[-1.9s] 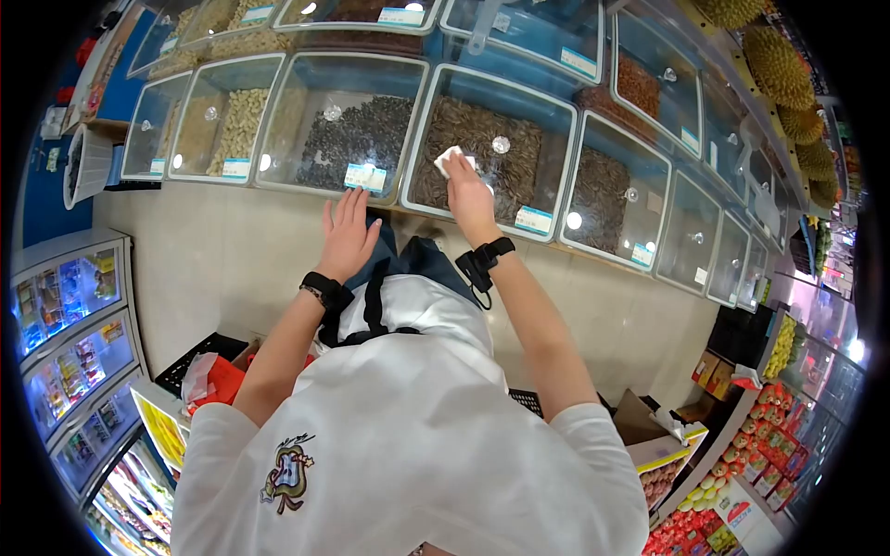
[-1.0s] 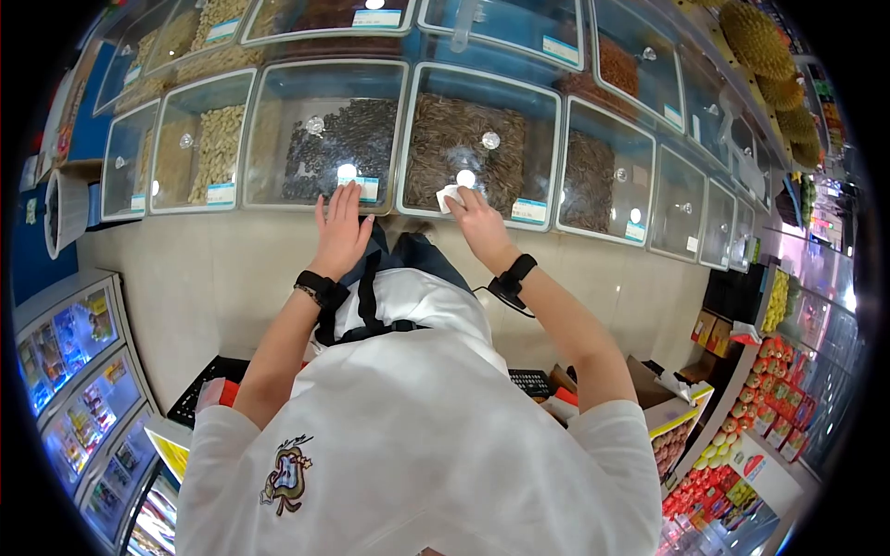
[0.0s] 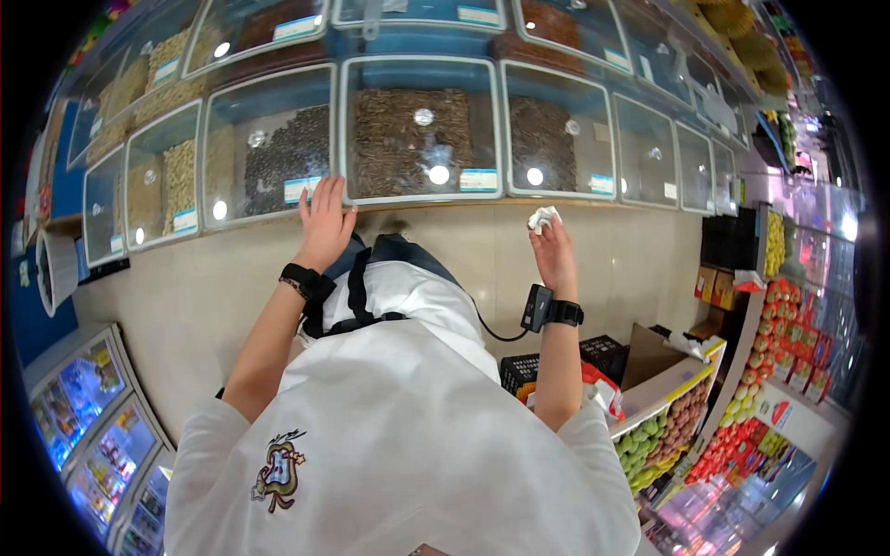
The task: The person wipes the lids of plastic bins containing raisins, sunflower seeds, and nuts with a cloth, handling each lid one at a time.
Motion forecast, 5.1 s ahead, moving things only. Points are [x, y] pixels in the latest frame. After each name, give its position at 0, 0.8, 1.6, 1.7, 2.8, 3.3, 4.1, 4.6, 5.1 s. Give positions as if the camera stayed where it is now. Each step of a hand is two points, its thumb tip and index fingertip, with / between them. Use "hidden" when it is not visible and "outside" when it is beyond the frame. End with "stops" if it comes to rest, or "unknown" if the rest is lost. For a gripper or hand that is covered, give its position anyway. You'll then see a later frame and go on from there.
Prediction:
small white cloth: [542, 220] [592, 261] [417, 164] [400, 160] [526, 313] [517, 305] [442, 124] [355, 159] [437, 174]
left hand: [350, 209]/[339, 179] [340, 215]/[329, 186] [289, 216]/[280, 187] [284, 217]/[274, 189] [258, 220]/[256, 191] [288, 210]/[301, 192] [345, 205]/[328, 180] [327, 267]/[303, 252] [318, 254]/[297, 235]
right hand: [555, 219]/[545, 213] [583, 255]/[582, 263] [405, 179]/[407, 159] [390, 175]/[392, 154] [543, 319]/[550, 310] [523, 310]/[527, 300] [461, 137]/[447, 121] [369, 183]/[349, 174] [453, 197]/[429, 188]

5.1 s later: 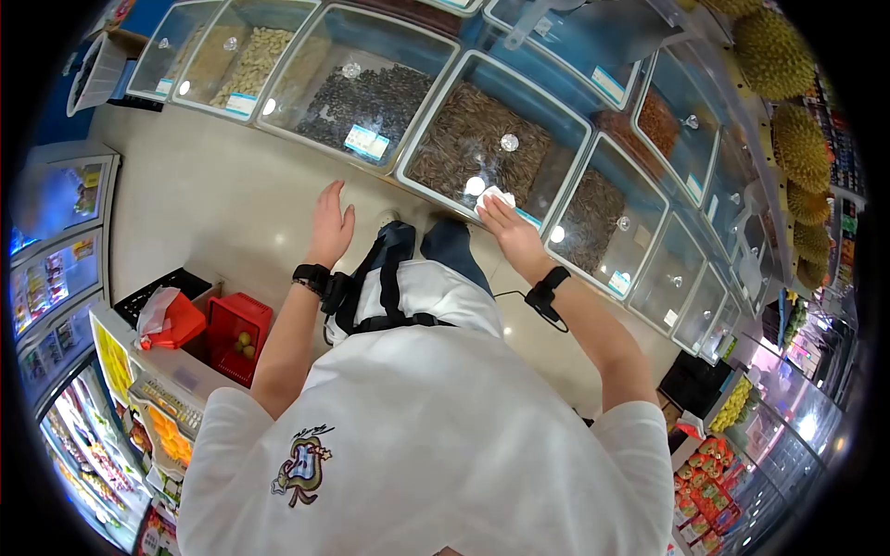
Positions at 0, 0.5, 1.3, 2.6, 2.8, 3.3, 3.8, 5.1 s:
small white cloth: [494, 200] [501, 181] [584, 262] [478, 179] [509, 182] [562, 283] [600, 341] [670, 202]
left hand: [349, 208]/[340, 181] [329, 220]/[322, 194] [351, 217]/[352, 191] [337, 234]/[338, 216] [335, 235]/[336, 218] [356, 232]/[361, 217] [385, 235]/[390, 224] [588, 249]/[599, 228]
right hand: [496, 228]/[481, 208] [506, 203]/[500, 181] [579, 284]/[591, 262] [484, 192]/[481, 180] [512, 183]/[513, 171] [573, 291]/[572, 274] [597, 344]/[593, 339] [665, 210]/[667, 205]

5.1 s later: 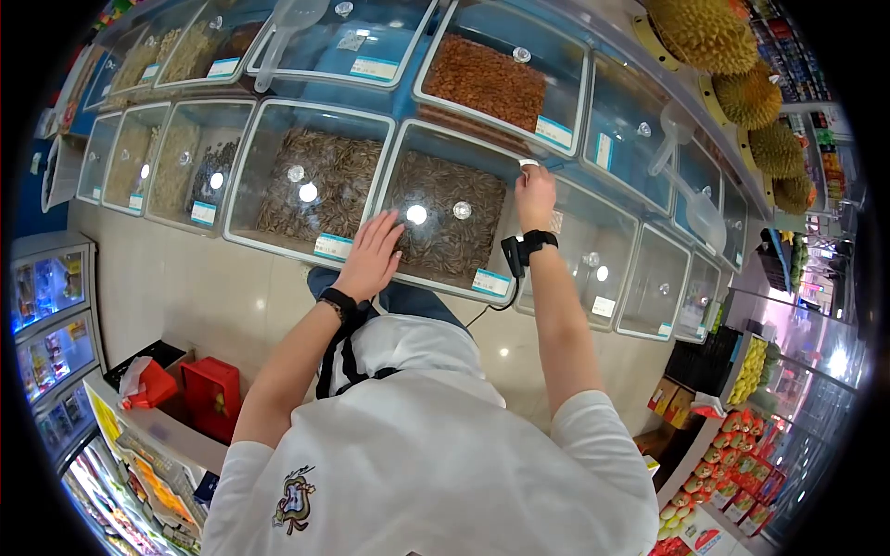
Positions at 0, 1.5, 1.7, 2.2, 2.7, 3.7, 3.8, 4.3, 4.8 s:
small white cloth: [528, 164] [516, 163] [489, 154] [421, 135] [402, 171] [384, 247] [394, 229] [434, 137] [397, 217]
left hand: [396, 254]/[400, 227] [395, 253]/[397, 233] [395, 252]/[398, 233] [396, 254]/[397, 236] [396, 255]/[395, 242] [318, 280]/[312, 268] [316, 283]/[310, 270] [318, 285]/[312, 273] [321, 278]/[315, 265]
right hand: [525, 177]/[526, 170] [494, 173]/[508, 155] [468, 167]/[483, 145] [409, 154]/[409, 130] [400, 197]/[385, 171] [412, 258]/[381, 257] [420, 242]/[388, 242] [451, 162]/[427, 141] [406, 249]/[390, 223]

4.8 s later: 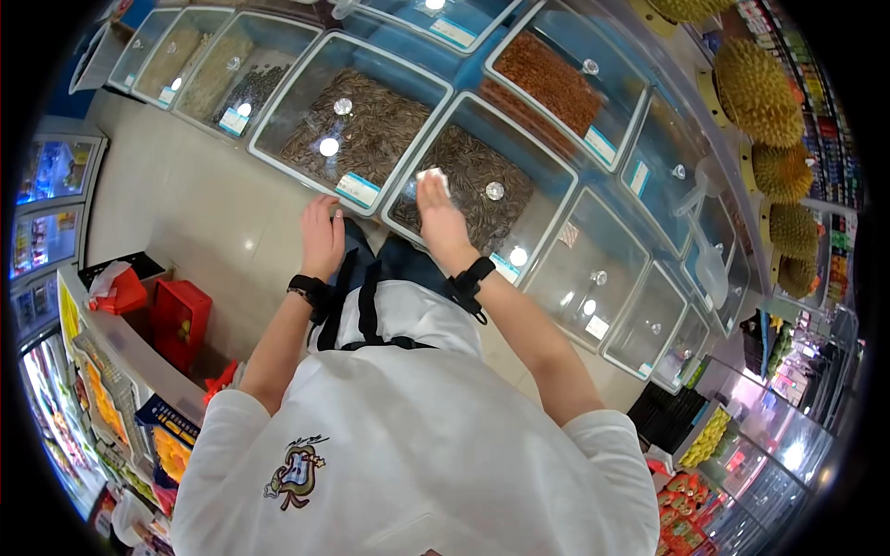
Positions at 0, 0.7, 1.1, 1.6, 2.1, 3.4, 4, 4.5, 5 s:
small white cloth: [432, 178] [486, 217] [523, 218] [423, 199] [491, 232] [469, 199] [518, 175] [471, 162] [519, 206]
left hand: [339, 214]/[337, 199] [368, 206]/[369, 189] [377, 211]/[381, 194] [354, 212]/[362, 197] [329, 196]/[336, 180] [373, 205]/[377, 188] [347, 206]/[349, 190] [356, 213]/[356, 197] [358, 208]/[359, 193]
right hand: [431, 212]/[424, 181] [493, 247]/[477, 223] [502, 246]/[512, 215] [424, 237]/[419, 206] [503, 265]/[481, 238] [461, 229]/[461, 201] [511, 198]/[519, 176] [451, 184]/[463, 158] [517, 236]/[519, 205]

